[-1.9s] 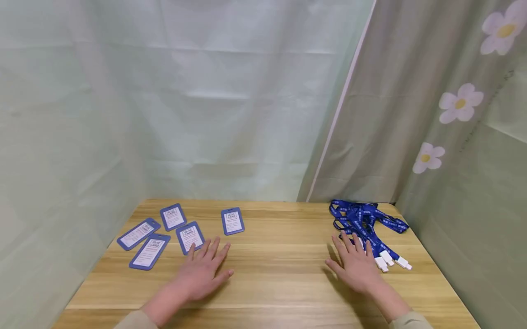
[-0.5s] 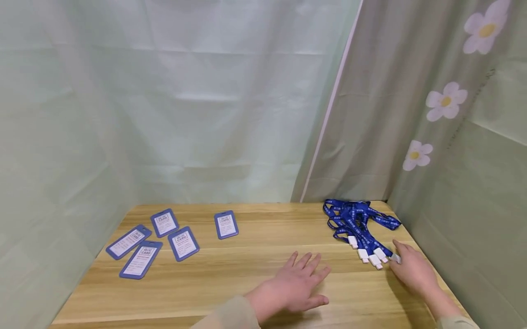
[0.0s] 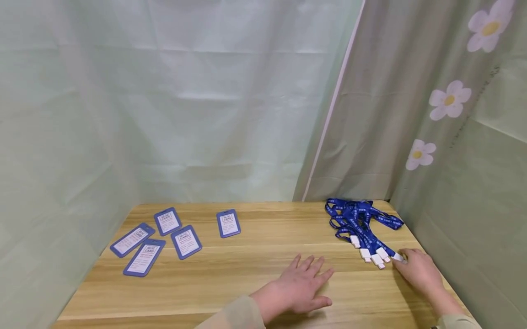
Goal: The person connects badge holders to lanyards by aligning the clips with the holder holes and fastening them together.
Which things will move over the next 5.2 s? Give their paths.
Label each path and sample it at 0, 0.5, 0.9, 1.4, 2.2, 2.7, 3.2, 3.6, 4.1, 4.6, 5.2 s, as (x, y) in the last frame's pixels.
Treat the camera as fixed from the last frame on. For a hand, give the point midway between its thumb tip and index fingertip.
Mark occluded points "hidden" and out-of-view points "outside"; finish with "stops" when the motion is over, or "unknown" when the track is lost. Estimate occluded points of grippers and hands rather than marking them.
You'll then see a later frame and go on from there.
blue lanyard with white clip: (373, 239) (379, 226) (374, 205) (377, 217) (383, 240) (377, 248) (376, 249) (374, 250) (372, 251) (368, 245) (367, 244)
right hand: (390, 256) (390, 227) (395, 194) unknown

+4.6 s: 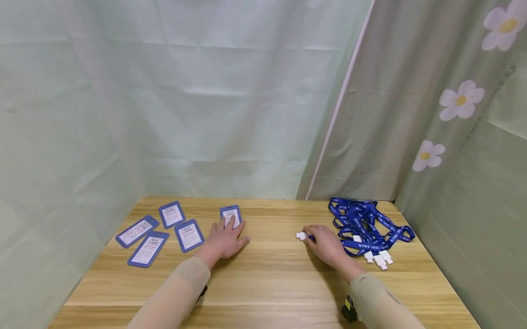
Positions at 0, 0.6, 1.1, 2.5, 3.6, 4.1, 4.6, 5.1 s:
blue lanyard with white clip: (371, 246) (369, 245) (368, 245) (368, 245) (361, 244) (358, 244) stops
blue badge holder with card: (231, 218) (235, 219) (244, 221) (250, 226) (255, 229) (260, 229) (263, 229) (266, 230)
right hand: (295, 237) (294, 232) (294, 233) (297, 230) (289, 227) (285, 227) stops

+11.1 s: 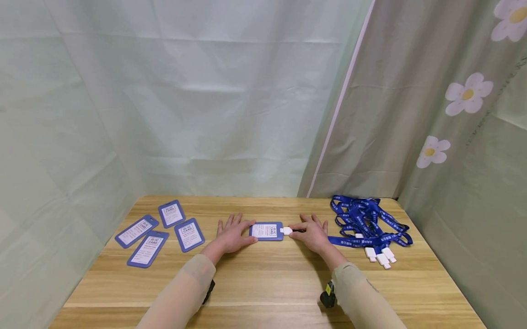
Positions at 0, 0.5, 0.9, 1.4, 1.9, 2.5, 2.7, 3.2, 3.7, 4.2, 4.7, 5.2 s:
blue lanyard with white clip: (355, 242) (355, 243) (348, 241) (319, 237) (318, 245) (316, 246) (310, 245) (304, 243) (306, 237) (301, 221) (307, 205) (310, 204)
blue badge holder with card: (266, 231) (266, 230) (260, 230) (252, 226) (249, 226) (250, 226) (254, 225) (261, 227) (274, 226) (282, 222) (287, 222) (292, 221)
left hand: (246, 230) (245, 230) (241, 231) (234, 232) (232, 230) (234, 245) (240, 245) (246, 248) (263, 248) (275, 243) (280, 242) (287, 241)
right hand: (281, 232) (282, 231) (293, 233) (300, 236) (304, 244) (306, 262) (299, 260) (301, 263) (302, 256) (297, 239) (297, 222) (297, 213)

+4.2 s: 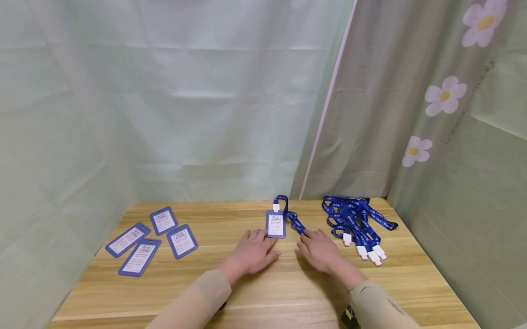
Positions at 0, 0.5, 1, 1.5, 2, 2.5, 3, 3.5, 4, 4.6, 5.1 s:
blue lanyard with white clip: (294, 220) (299, 205) (302, 204) (302, 204) (303, 215) stops
blue badge holder with card: (276, 224) (280, 223) (286, 222) stops
left hand: (269, 245) (274, 243) (280, 242) (282, 242) (271, 242) (252, 243) (242, 253) (269, 279) (295, 291) (326, 298) (343, 286)
right hand: (291, 240) (290, 223) (290, 214) (294, 212) (294, 222) (298, 236) (314, 241) (351, 241) (368, 245) (373, 248) (373, 250)

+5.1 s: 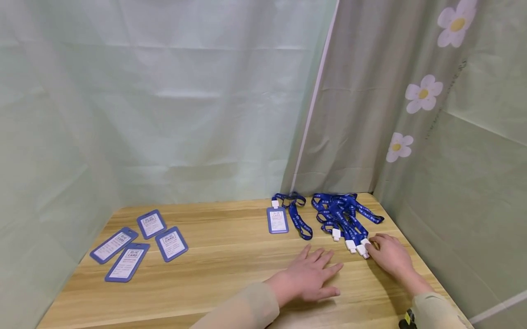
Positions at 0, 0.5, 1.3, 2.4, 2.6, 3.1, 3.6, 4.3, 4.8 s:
blue lanyard with white clip: (353, 221) (353, 221) (361, 207) (379, 259) (375, 245) (371, 249) stops
right hand: (361, 244) (360, 244) (375, 201) (339, 227) (318, 250) (299, 254) (299, 259) (290, 260) (283, 263)

